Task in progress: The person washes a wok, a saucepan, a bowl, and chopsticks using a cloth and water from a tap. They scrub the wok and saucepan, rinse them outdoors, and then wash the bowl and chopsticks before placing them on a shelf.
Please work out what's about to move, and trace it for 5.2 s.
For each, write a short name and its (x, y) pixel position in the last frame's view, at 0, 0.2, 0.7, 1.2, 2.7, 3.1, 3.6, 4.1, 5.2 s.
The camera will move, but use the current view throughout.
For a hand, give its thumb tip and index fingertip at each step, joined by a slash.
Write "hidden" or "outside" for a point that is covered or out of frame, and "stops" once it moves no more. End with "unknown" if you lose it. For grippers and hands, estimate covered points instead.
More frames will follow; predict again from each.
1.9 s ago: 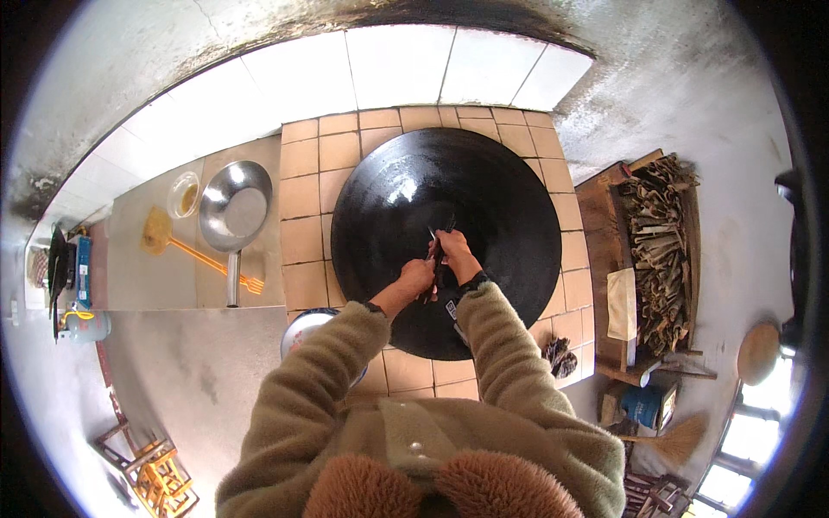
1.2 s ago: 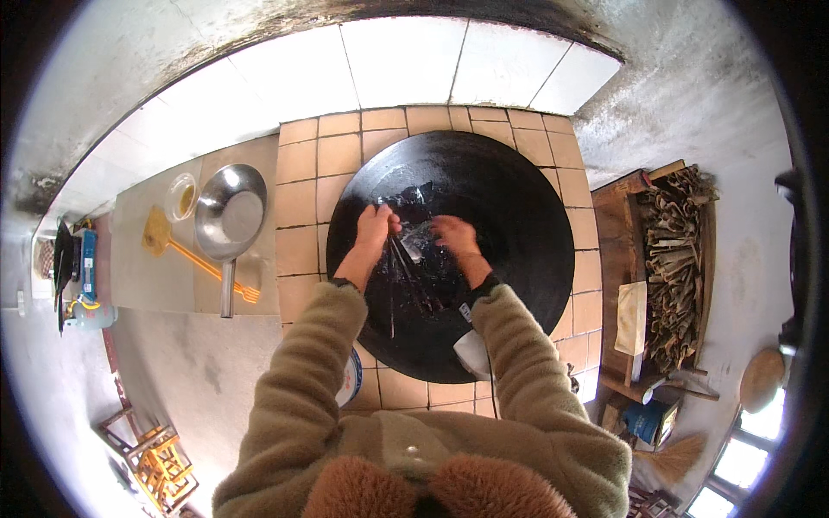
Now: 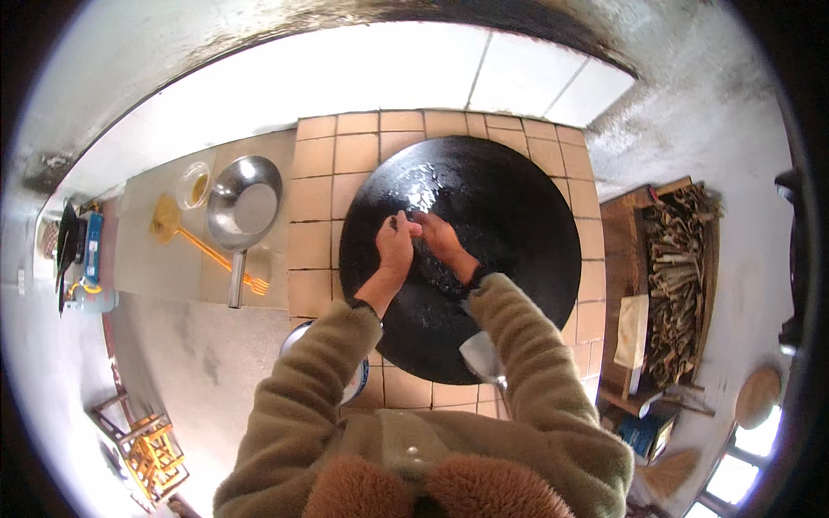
bunch of dark chopsticks: (417, 253) (404, 252) (420, 233) (421, 242) (433, 300) (448, 287) (420, 314) (398, 277) (562, 365)
metal spoon: hidden hidden hidden hidden (439, 261) (453, 296) (539, 281) (436, 327) (538, 413)
stack of white bowls with blue rims: (324, 363) (324, 363) (324, 363) (324, 363) (324, 363) (324, 363) (324, 363) (324, 363) (341, 380)
left hand: (403, 214)/(411, 222) (389, 205)/(398, 217) (411, 205)/(416, 218) (435, 229)/(428, 216) (445, 250)/(446, 260) (467, 272)/(471, 277) (432, 249)/(441, 266) (359, 207)/(378, 222) (323, 374)/(329, 354)
right hand: (419, 225)/(416, 217) (462, 263)/(456, 259) (466, 232)/(466, 223) (424, 239)/(422, 226) (440, 294)/(427, 304) (472, 263)/(460, 255) (559, 236)/(560, 221) (410, 309)/(414, 292) (539, 395)/(540, 388)

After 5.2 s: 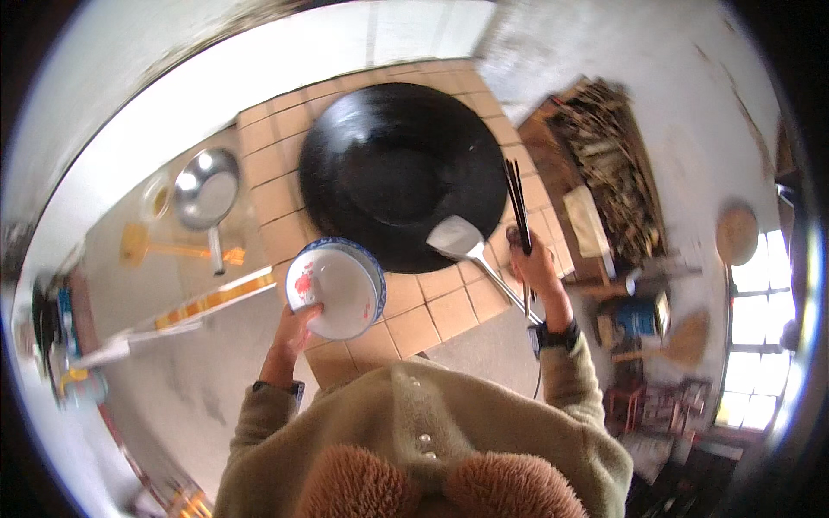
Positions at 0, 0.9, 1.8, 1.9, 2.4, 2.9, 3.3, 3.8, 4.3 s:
bunch of dark chopsticks: (519, 214) outside outside outside outside outside outside outside outside
metal spoon: (522, 265) outside outside outside outside outside outside outside outside
stack of white bowls with blue rims: (335, 289) (514, 510) outside outside outside outside outside outside outside
left hand: (318, 309)/(317, 293) (496, 481)/(502, 476) outside outside outside outside outside outside outside
right hand: (513, 247)/(512, 243) outside outside outside outside outside outside outside outside

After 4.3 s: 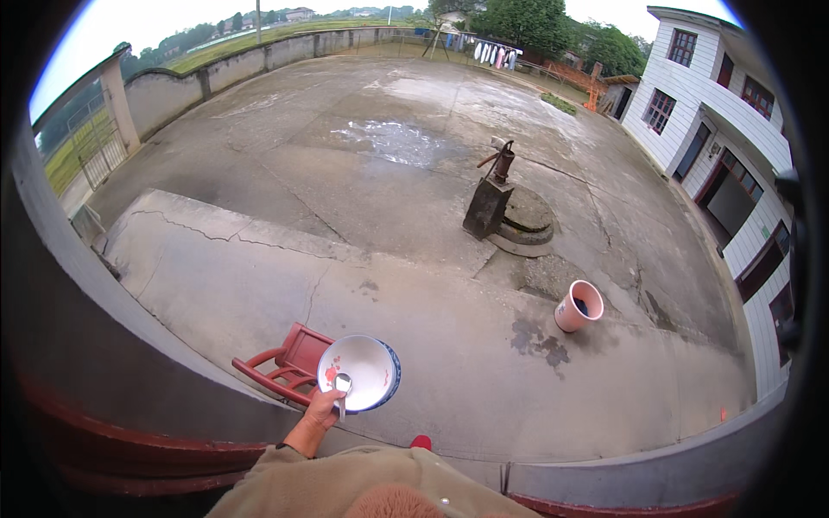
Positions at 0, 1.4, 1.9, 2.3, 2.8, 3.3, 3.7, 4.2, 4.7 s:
bunch of dark chopsticks: (505, 479) (297, 168) (269, 170) (210, 146) (133, 148) (113, 157) (99, 171) (81, 175) (78, 204)
metal spoon: (342, 392) (222, 239) (176, 212) (154, 196) (136, 174) (118, 176) (107, 188) (94, 199) (86, 209)
stack of white bowls with blue rims: (359, 373) (216, 232) (172, 208) (152, 193) (137, 170) (117, 173) (105, 187) (93, 199) (86, 209)
left hand: (344, 394)/(345, 378) (221, 234)/(218, 242) (173, 209)/(173, 217) (153, 193)/(152, 200) (135, 172)/(135, 175) (117, 175)/(116, 178) (106, 187)/(105, 191) (93, 198)/(93, 202) (85, 208)/(86, 212)
right hand: (496, 494)/(495, 499) (302, 171)/(306, 172) (275, 172)/(279, 172) (208, 150)/(212, 153) (129, 153)/(132, 153) (111, 159)/(112, 160) (97, 174)/(95, 177) (79, 178)/(78, 181) (79, 200)/(81, 200)

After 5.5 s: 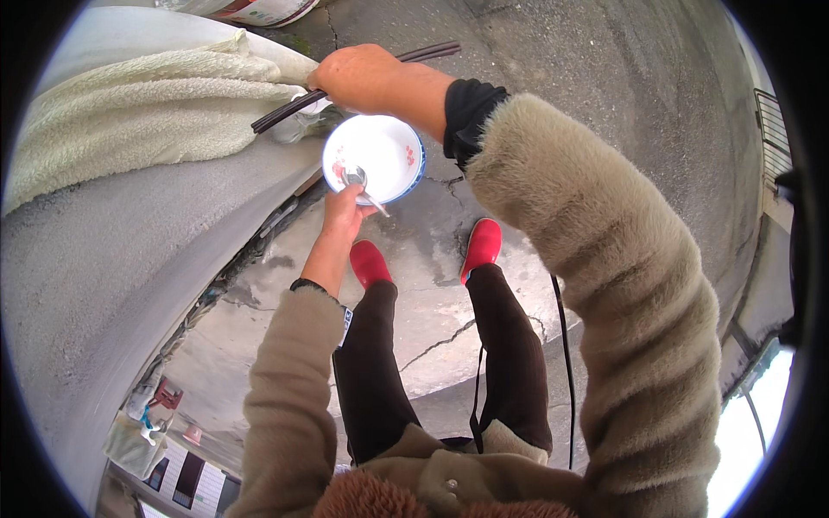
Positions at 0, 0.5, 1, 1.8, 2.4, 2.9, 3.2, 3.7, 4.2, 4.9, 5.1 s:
bunch of dark chopsticks: (356, 82) (329, 72) (331, 68) (513, 208) (451, 139) (378, 109) (380, 106) (430, 94) (343, 79) (481, 132) (527, 158)
metal spoon: (364, 190) (351, 155) (355, 135) (354, 147) (356, 178) (357, 195) (360, 211) (372, 180) (374, 164) (392, 183) (444, 198)
stack of white bowls with blue rims: (373, 159) (366, 132) (367, 117) (363, 116) (355, 147) (352, 166) (361, 183) (363, 150) (378, 143) (409, 151) (474, 164)
white plastic tap handle: (314, 98) (298, 100) (300, 99) (302, 97) (302, 97) (302, 97) (302, 97) (302, 97) (297, 105) (316, 109) (316, 109)
left hand: (361, 186)/(358, 176) (351, 150)/(352, 143) (351, 122)/(353, 118) (357, 141)/(363, 133) (357, 171)/(364, 158) (360, 185)/(361, 174) (360, 204)/(359, 195) (370, 168)/(368, 159) (364, 145)/(359, 137) (389, 176)/(382, 159) (443, 185)/(439, 165)
right hand: (334, 95)/(317, 92) (329, 85)/(302, 94) (323, 78)/(293, 82) (515, 219)/(509, 206) (447, 157)/(453, 157) (365, 110)/(364, 101) (350, 121)/(339, 116) (430, 104)/(427, 101) (317, 115)/(304, 98) (471, 140)/(475, 137) (520, 177)/(515, 175)

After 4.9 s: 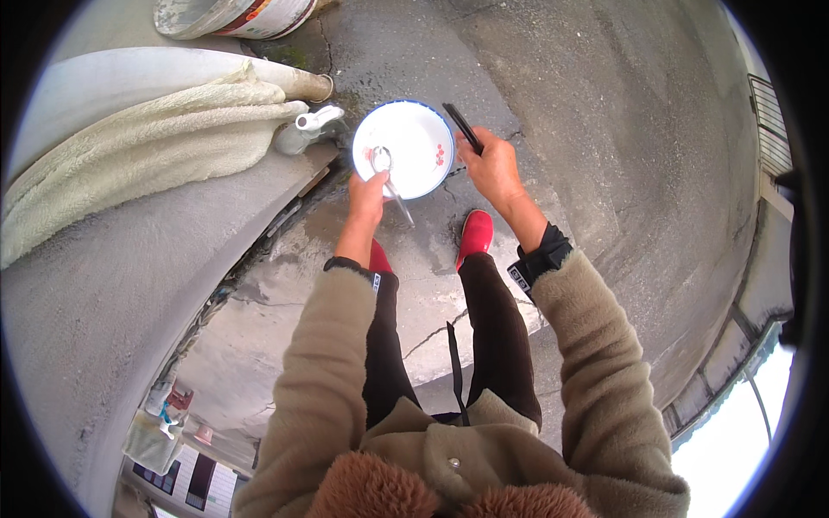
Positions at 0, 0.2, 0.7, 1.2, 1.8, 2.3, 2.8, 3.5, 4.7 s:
bunch of dark chopsticks: (466, 132) (506, 154) (675, 337) (510, 458) (319, 458) (263, 435) (220, 436) (207, 445) (179, 434)
metal spoon: (390, 179) (436, 191) (733, 209) (693, 333) (658, 390) (472, 464) (380, 482) (319, 475) hidden
stack of white bowls with blue rims: (404, 149) (462, 160) (765, 187) hidden (679, 398) (485, 471) (379, 484) (322, 477) (243, 462)
left hand: (387, 173)/(380, 158) (435, 180)/(431, 162) (747, 185)/(748, 120) unknown
right hand: (458, 140)/(461, 137) (500, 171)/(497, 169) (669, 338)/(668, 326) (504, 461)/(504, 458) (316, 456)/(310, 450) (267, 435)/(266, 430) (227, 437)/(226, 437) (211, 446)/(211, 444) (181, 436)/(182, 435)

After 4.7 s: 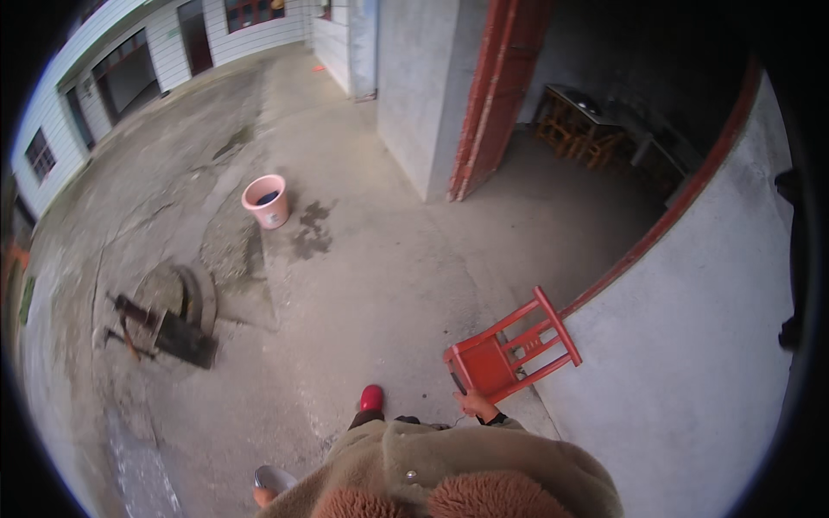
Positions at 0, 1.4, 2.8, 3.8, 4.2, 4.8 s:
bunch of dark chopsticks: (460, 386) (573, 253) (695, 238) (740, 317) (746, 374) (749, 436)
metal spoon: hidden hidden (689, 222) (734, 301) (740, 329) (747, 393)
stack of white bowls with blue rims: (273, 482) (469, 182) (695, 230) (736, 309) (741, 338) (746, 402)
left hand: (263, 480)/(261, 480) (467, 176)/(460, 174) (691, 221)/(693, 226) (735, 300)/(734, 304) (741, 329)/(739, 333) (749, 393)/(746, 398)
right hand: (455, 392)/(458, 400) (569, 251)/(565, 255) (695, 234)/(694, 235) (743, 318)/(740, 321) (747, 375)/(745, 376) (750, 439)/(748, 443)

